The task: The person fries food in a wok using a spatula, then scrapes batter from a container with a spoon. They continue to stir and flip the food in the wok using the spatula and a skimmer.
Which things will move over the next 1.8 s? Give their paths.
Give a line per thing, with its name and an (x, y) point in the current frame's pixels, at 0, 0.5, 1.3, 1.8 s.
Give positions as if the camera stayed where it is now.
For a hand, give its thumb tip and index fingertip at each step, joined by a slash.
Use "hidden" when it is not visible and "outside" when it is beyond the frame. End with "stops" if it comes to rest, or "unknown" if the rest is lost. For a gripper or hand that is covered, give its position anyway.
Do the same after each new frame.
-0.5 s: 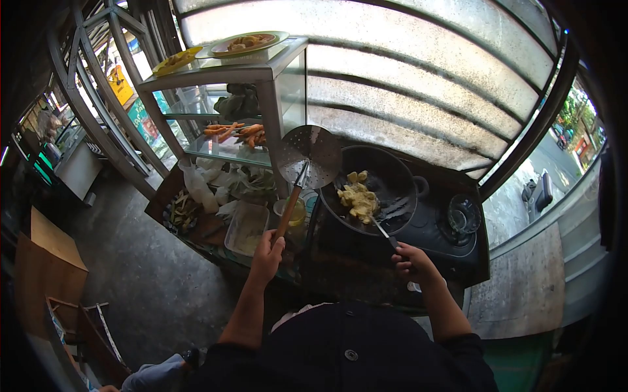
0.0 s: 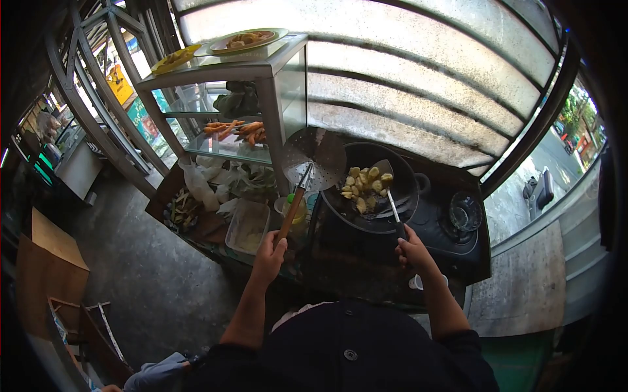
metal spatula with black handle: (394, 207) (406, 194) (397, 193) (377, 206)
right hand: (399, 241)/(402, 227) (411, 233)/(416, 216) (409, 234)/(412, 215) (411, 245)/(408, 228)

